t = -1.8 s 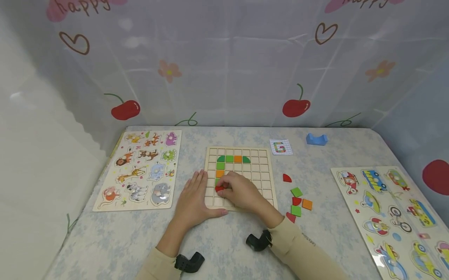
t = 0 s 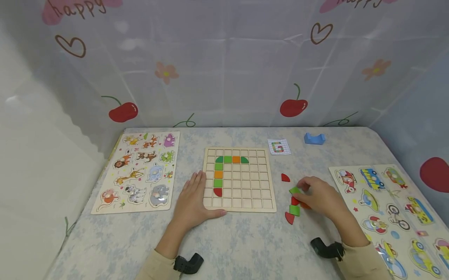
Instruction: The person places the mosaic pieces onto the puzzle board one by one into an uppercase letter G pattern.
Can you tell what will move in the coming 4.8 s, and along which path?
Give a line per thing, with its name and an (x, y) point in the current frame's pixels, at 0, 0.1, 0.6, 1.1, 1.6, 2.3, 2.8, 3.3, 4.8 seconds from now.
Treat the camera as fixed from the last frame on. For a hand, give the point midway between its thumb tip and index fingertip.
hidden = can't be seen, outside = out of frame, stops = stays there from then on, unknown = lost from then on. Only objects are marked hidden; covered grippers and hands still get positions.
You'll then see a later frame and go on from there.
green square tile: (295, 191) (295, 191) (291, 189) (270, 183) (239, 187) (227, 191) stops
right hand: (296, 193) (296, 193) (293, 189) (272, 183) (241, 187) (229, 191) (230, 194) (249, 193) (306, 203)

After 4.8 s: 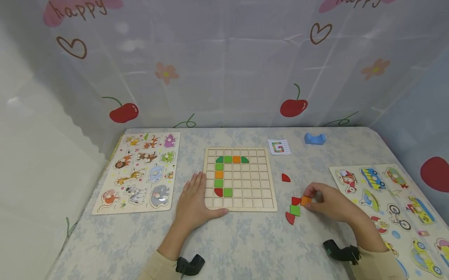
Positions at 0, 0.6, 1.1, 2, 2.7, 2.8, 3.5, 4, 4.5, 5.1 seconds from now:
orange square tile: (306, 201) (290, 188) (249, 188) (237, 192) stops
red quarter-circle tile: (295, 201) (295, 201) (295, 201) (295, 201) (295, 200) (295, 200) (294, 199) (294, 195) (272, 189) (248, 189)
right hand: (306, 203) (290, 188) (250, 189) (238, 192) (268, 194) (277, 194) (295, 199) (294, 198) (271, 192) (247, 193)

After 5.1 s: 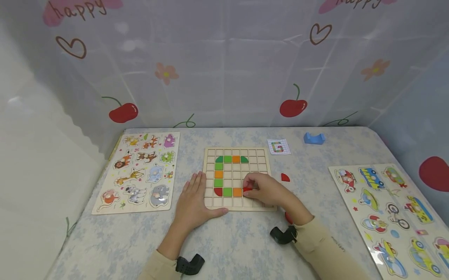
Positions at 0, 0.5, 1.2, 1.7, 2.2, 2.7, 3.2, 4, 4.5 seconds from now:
green square tile: (295, 210) (295, 210) (295, 210) (295, 208) (294, 205) (277, 189) (252, 183) (246, 183) (246, 184)
right hand: (246, 193) (246, 195) (279, 193) (295, 209) (294, 205) (277, 190) (253, 184) (247, 184) (251, 182)

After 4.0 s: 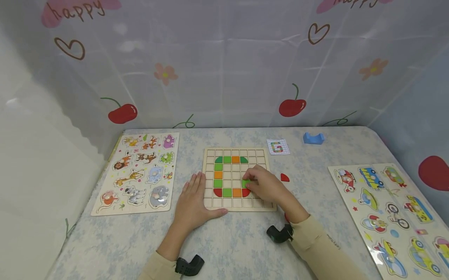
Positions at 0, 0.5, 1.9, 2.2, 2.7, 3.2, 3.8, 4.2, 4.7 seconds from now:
red quarter-circle tile: (284, 178) (284, 178) (281, 175) (262, 173) (245, 173) stops
right hand: (246, 184) (250, 182) (280, 176) (262, 174) (246, 175) (247, 177) (282, 202) (286, 217) (291, 215)

